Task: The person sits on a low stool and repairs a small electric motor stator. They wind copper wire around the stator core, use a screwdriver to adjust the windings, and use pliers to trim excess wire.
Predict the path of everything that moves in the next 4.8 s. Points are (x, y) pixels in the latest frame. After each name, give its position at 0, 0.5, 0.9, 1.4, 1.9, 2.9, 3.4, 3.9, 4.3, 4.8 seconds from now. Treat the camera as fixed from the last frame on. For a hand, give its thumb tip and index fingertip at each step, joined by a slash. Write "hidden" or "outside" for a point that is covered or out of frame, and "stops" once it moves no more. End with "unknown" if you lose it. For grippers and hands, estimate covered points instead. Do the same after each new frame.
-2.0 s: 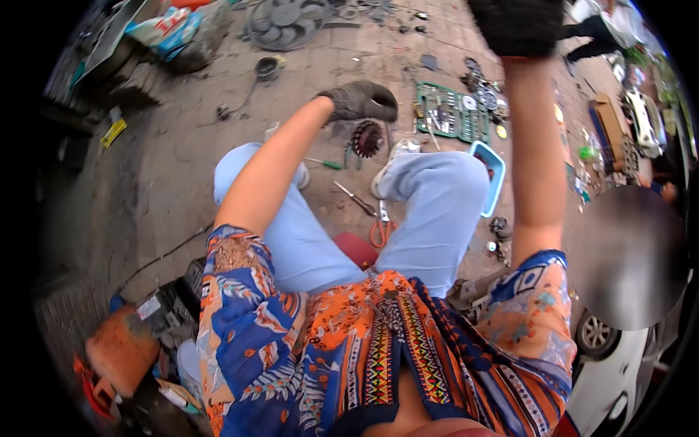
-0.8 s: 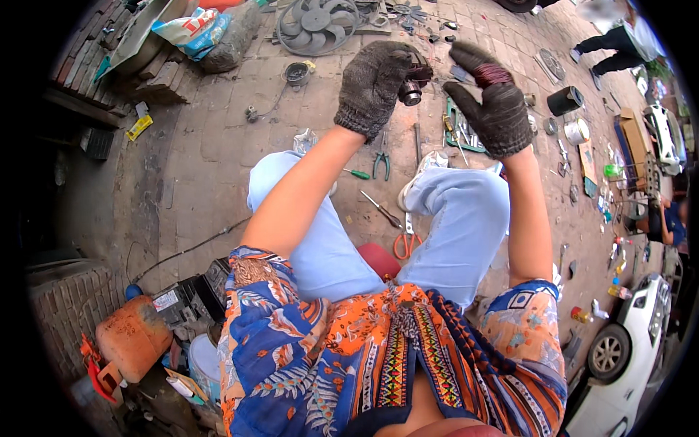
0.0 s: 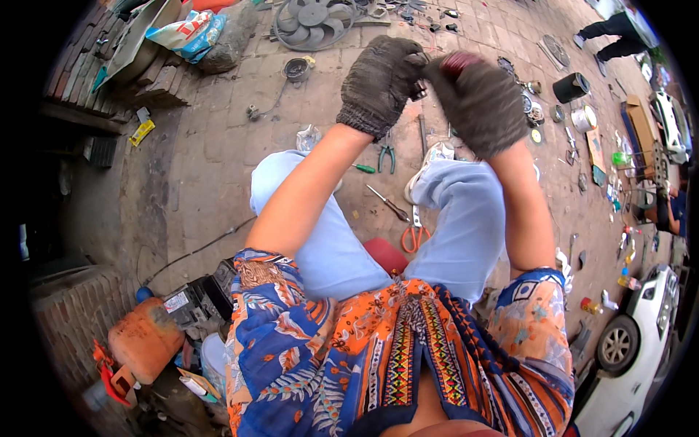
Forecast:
toothed motor armature with copper windings: (416, 80) (418, 76) (422, 78) (415, 111) (413, 135) (428, 164) (432, 179) (428, 191) (426, 200) (410, 197)
coil of copper wire: (459, 63) (472, 85) (458, 110) (498, 109) (479, 123) (487, 140) (473, 145) (489, 132) (483, 141) (483, 165)
left hand: (422, 67)/(421, 56) (427, 65)/(422, 53) (422, 63)/(421, 56) (423, 74)/(431, 78) (442, 108)/(450, 106) (456, 146)/(463, 125) (464, 179)/(486, 122) (462, 189)/(488, 125) (452, 189)/(482, 137) (454, 169)/(468, 155)
right hand: (427, 78)/(444, 87) (442, 87)/(455, 97) (434, 111)/(451, 122) (476, 123)/(457, 111) (470, 128)/(454, 142) (537, 107)/(520, 87) (515, 130)/(479, 108) (496, 164)/(462, 154) (493, 153)/(461, 163) (505, 189)/(474, 202)

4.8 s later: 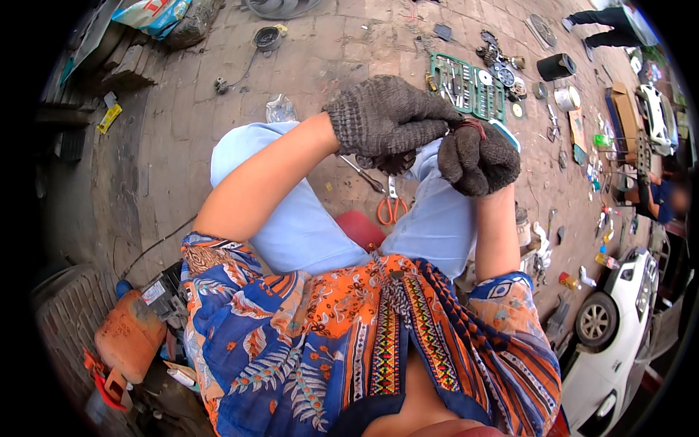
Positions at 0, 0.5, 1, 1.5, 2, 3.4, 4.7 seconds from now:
toothed motor armature with copper windings: (389, 162) (395, 157) (392, 163) (397, 160) (394, 89) (245, 95) (386, 10)
coil of copper wire: (472, 128) (453, 139) (455, 134) (464, 113) (474, 105) (381, 194) (480, 108)
flathead screwdriver with brown handle: (364, 175) (364, 175) (364, 175) (364, 175) (364, 175) (374, 203) (464, 53)
left hand: (438, 131)/(453, 117) (445, 129)/(451, 119) (453, 163)/(462, 112) (453, 139)/(453, 97) (380, 17)/(405, 35) (201, 83)/(240, 66) outside
right hand: (496, 155)/(461, 168) (493, 109)/(481, 118) (509, 104)/(502, 93) (486, 95)/(474, 83) (453, 96)/(444, 79) (377, 192)/(378, 196) (460, 104)/(436, 100)

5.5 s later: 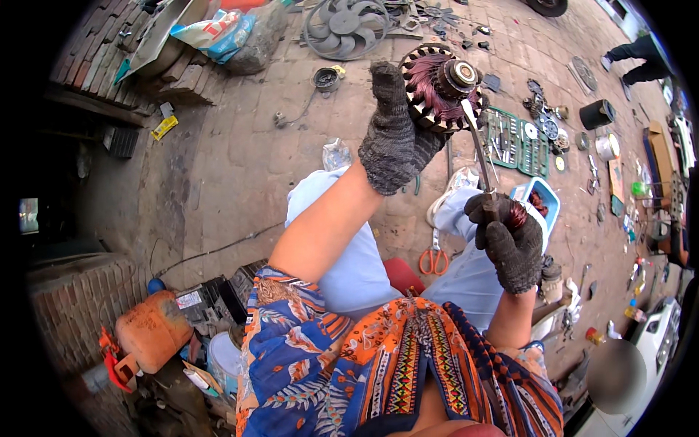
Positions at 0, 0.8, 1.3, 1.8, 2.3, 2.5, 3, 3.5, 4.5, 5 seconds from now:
toothed motor armature with copper windings: (441, 87) (438, 90) (443, 99) (443, 103) (447, 101) (445, 102) (441, 106) (431, 99) (434, 83) (406, 80)
coil of copper wire: (517, 214) (528, 210) (538, 202) (525, 195) (514, 192) (516, 192) (519, 194) (512, 194) (505, 186) (508, 161)
flathead screwdriver with brown handle: (481, 158) (478, 166) (485, 169) (480, 155) (474, 149) (474, 150) (466, 155) (461, 151) (508, 129) (392, 199)
left hand: (373, 62)/(445, 67) (385, 58)/(436, 59) (401, 60)/(446, 72) (393, 58)/(452, 84) (414, 58)/(451, 87) (416, 60)/(454, 83) (411, 67)/(450, 77) (388, 65)/(436, 71) (379, 58)/(441, 60) (370, 50)/(416, 60)
right hand: (489, 226)/(479, 208) (502, 223)/(491, 221) (516, 217)/(508, 221) (500, 207)/(492, 204) (494, 202)/(482, 199) (492, 203)/(482, 196) (490, 209)/(485, 201) (481, 203)/(475, 194) (477, 175)/(469, 166) (437, 171)/(436, 177)

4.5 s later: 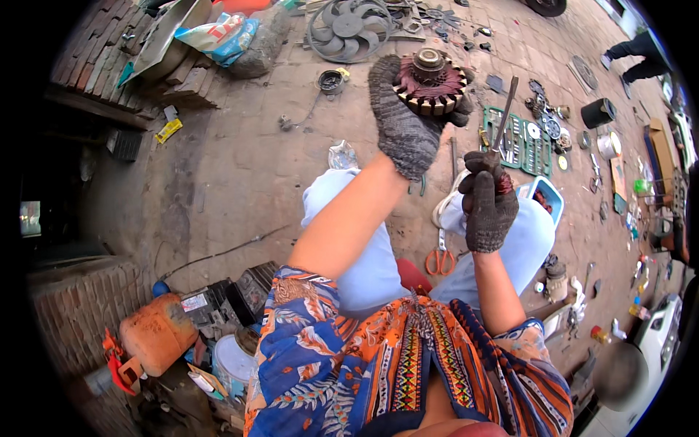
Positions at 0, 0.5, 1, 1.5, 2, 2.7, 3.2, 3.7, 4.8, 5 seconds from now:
toothed motor armature with copper windings: (430, 83) (403, 81) (436, 88) (420, 94) (423, 90) (367, 177) (367, 177) (367, 177) (413, 150) (436, 175)
coil of copper wire: (503, 184) (505, 159) (506, 131) (500, 136) hidden hidden hidden hidden hidden hidden
flathead screwdriver with brown handle: (502, 126) (383, 181) stops
left hand: (376, 61)/(437, 60) (367, 53)/(412, 62) (434, 77)/(426, 63) (390, 74)/(425, 80) (405, 81)/(426, 92) (389, 75)/(394, 82) (357, 176)/(350, 164) (354, 155)/(352, 153) outside outside
right hand: (476, 172)/(467, 165) (438, 171)/(437, 177) (476, 112)/(470, 102) (475, 116)/(467, 109) (500, 37)/(487, 30) (500, 21)/(491, 16) (474, 42)/(464, 38) (443, 45)/(440, 49) (449, 39)/(440, 47) (446, 45)/(437, 51)

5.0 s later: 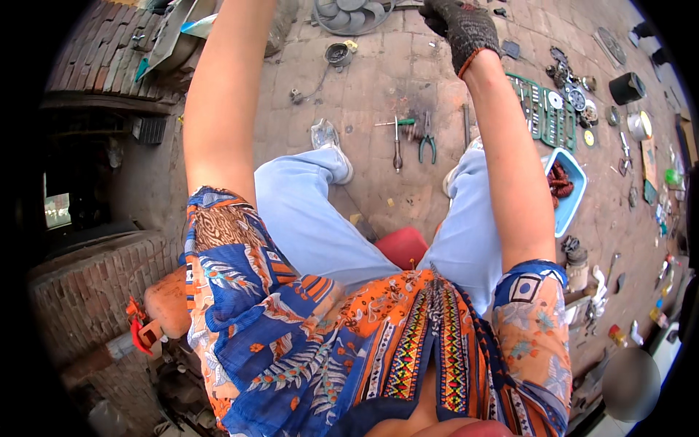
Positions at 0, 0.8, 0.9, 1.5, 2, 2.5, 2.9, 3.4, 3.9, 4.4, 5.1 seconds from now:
toothed motor armature with copper windings: (416, 127) (408, 140) stops
coil of copper wire: hidden (478, 30) (481, 29) (467, 48) (456, 57) (456, 58) (447, 45) (449, 47) (441, 73) (437, 74) (455, 68)
left hand: outside outside outside outside/(364, 2) (352, 11)/(357, 15) (326, 10)/(337, 14) (323, 4)/(336, 10) (311, 4)/outside (403, 65)/(418, 48) (427, 70)/(430, 55) (449, 51)/(450, 36)
right hand: outside/(425, 6) (502, 8)/outside (504, 7)/outside (470, 15)/(435, 16) (457, 23)/(431, 49) (463, 15)/(426, 61) (456, 46)/(440, 84) (429, 53)/(425, 79) (422, 90)/(422, 112) (440, 88)/(421, 117) (459, 29)/(425, 21)

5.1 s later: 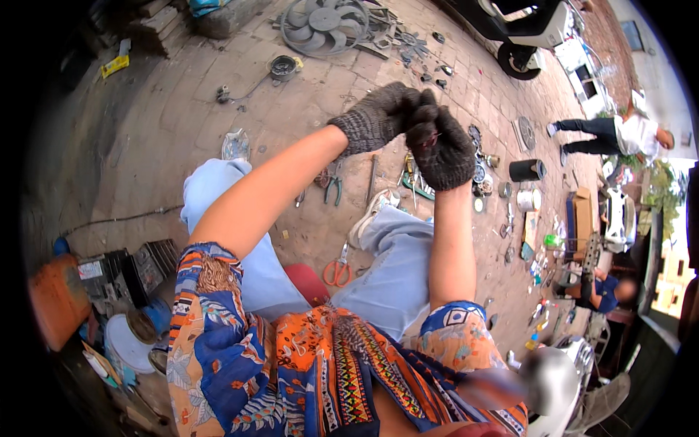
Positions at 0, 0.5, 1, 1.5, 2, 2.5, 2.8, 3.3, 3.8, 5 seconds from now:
coil of copper wire: (429, 140) (434, 122) (466, 122) (500, 196) (471, 232) (472, 232) (506, 191) (459, 157) (387, 192) (397, 178)
left hand: (422, 121)/(426, 108) (432, 152)/(439, 93) (424, 157)/(423, 125) (433, 233)/(482, 181) (443, 219)/(452, 202) (438, 220)/(437, 223) (437, 210)/(435, 208) (397, 173)/(400, 163) (395, 166)/(400, 154) (377, 172)/(384, 161)
right hand: (449, 112)/(427, 93) (464, 97)/(448, 70) (454, 137)/(431, 94) (434, 215)/(422, 180) (434, 250)/(424, 215) (445, 247)/(437, 212) (470, 204)/(469, 164) (427, 167)/(414, 139) (372, 218)/(357, 208) (377, 222)/(388, 201)

